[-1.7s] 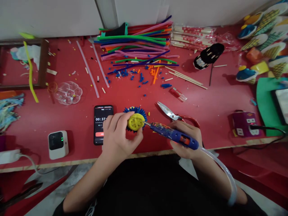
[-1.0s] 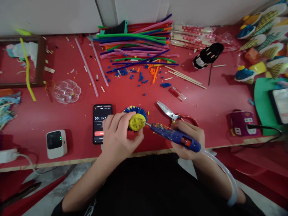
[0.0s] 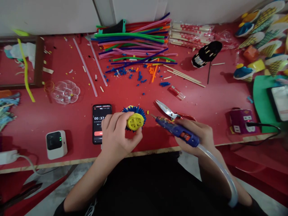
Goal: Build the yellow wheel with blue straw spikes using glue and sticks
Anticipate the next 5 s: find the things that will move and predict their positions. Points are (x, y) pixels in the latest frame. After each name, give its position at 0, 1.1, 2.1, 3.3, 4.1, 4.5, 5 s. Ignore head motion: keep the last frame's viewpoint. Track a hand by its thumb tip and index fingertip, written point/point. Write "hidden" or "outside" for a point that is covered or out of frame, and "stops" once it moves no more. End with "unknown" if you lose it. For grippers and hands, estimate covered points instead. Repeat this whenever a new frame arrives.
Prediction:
yellow wheel craft with blue spikes: (135, 121) (132, 129) (132, 126) (136, 130) stops
blue hot glue gun: (178, 131) (204, 108) stops
left hand: (136, 127)/(132, 115) (131, 135)/(131, 121) (139, 136)/(128, 119) (144, 140)/(133, 125) (142, 139)/(135, 127) (143, 139)/(135, 127) (142, 138)/(131, 121)
right hand: (178, 134)/(176, 126) (136, 110)/(134, 110) (150, 113)/(147, 114) (144, 124)/(140, 119) (143, 126)/(133, 120) (143, 125)/(136, 120) (137, 124)/(139, 125)

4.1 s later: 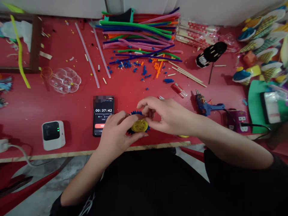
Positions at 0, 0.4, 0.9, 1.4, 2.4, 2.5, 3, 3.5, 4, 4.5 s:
yellow wheel craft with blue spikes: (140, 125) (139, 124) (140, 123) (139, 123) (138, 120) stops
left hand: (145, 132)/(138, 121) (145, 132)/(138, 120) (145, 132)/(135, 114) (144, 129)/(139, 116) (140, 128)/(138, 112) (142, 128)/(136, 109) (143, 128)/(132, 110) (142, 127)/(134, 110) (150, 130)/(135, 110) (154, 139)/(134, 107)
right hand: (147, 119)/(138, 112) (148, 118)/(141, 112) (141, 116)/(143, 118) (142, 117)/(144, 120) (146, 125)/(144, 124) (146, 126)/(144, 125) (146, 126)/(144, 125) (157, 113)/(156, 107) (162, 119)/(162, 118) (159, 107)/(158, 108)

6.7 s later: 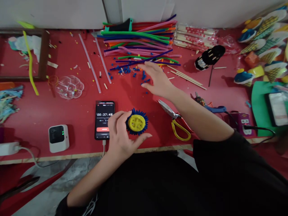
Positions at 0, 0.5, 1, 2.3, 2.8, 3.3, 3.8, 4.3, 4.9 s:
left hand: (151, 135)/(131, 112) (139, 126)/(132, 112) (136, 128)/(130, 111) (136, 127)/(133, 111) (137, 127)/(133, 111) (137, 125)/(133, 112) (141, 131)/(130, 108) (141, 127)/(134, 110) (138, 124)/(133, 109)
right hand: (141, 81)/(139, 72) (148, 122)/(146, 118) (143, 127)/(142, 124) (144, 124)/(141, 125) (144, 124)/(141, 127) (142, 122)/(143, 113) (164, 111)/(171, 111) (171, 102)/(167, 107) (161, 110)/(163, 110)

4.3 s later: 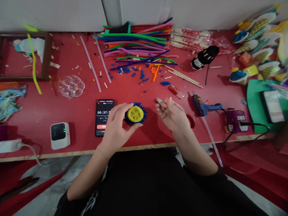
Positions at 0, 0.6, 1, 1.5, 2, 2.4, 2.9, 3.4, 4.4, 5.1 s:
left hand: (140, 123)/(133, 106) (137, 120)/(132, 106) (137, 120)/(132, 107) (137, 120)/(132, 107) (137, 121)/(131, 107) (137, 121)/(131, 106) (137, 121)/(131, 107) (142, 124)/(129, 103) (137, 122)/(135, 107) (138, 117)/(134, 102)
right hand: (168, 98)/(164, 104) (159, 106)/(160, 106) (156, 108)/(160, 111) (155, 111)/(155, 109) (156, 110)/(158, 108) (158, 109)/(160, 106) (160, 108)/(162, 106) (158, 109)/(160, 104) (152, 72)/(152, 69) (154, 81)/(153, 82)

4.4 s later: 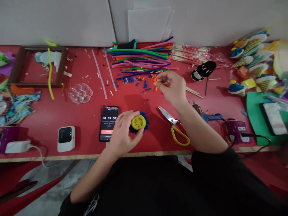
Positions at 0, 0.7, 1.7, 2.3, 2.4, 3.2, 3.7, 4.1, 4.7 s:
yellow wheel craft with blue spikes: (139, 122) (138, 118) (138, 106) (142, 102) stops
short wooden stick: hidden hidden hidden (161, 75) (156, 76) (144, 96) stops
left hand: (140, 128)/(139, 115) (141, 124)/(138, 109) (134, 113)/(135, 95) (141, 109)/(138, 94) (141, 108)/(139, 92) (130, 90)/(140, 87) (139, 106)/(142, 90) (142, 107)/(145, 91) (140, 105)/(142, 94)
right hand: (155, 83)/(155, 80) (156, 90)/(156, 91) (169, 87)/(165, 89) (164, 80)/(159, 76) (159, 78)/(155, 74) (144, 94)/(143, 93) (146, 95)/(144, 95) (146, 95)/(145, 97) (148, 96)/(144, 98)

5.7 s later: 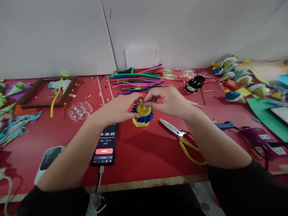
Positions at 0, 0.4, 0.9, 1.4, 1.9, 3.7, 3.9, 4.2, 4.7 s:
yellow wheel craft with blue spikes: (143, 113) (143, 113) (143, 113) (146, 103) stops
scissors with yellow and red handles: (182, 136) (182, 136) (182, 136) (182, 136) (182, 136) (188, 159) (187, 160) (184, 162) (184, 162)
short wooden stick: (144, 106) (144, 106) (143, 104) hidden hidden (144, 126) (143, 136) (144, 138) (146, 138)
left hand: (139, 115)/(144, 101) (138, 114)/(143, 101) (142, 114)/(143, 101) (138, 98)/(137, 98) (124, 87)/(125, 85) (145, 130)/(142, 130) (144, 139)/(140, 136) (144, 141)/(139, 139) (148, 140)/(141, 138)
right hand: (146, 104)/(145, 106) (145, 104)/(145, 106) (147, 100)/(145, 102) (161, 83)/(165, 77) (176, 75)/(170, 76) (185, 168)/(188, 165) unknown

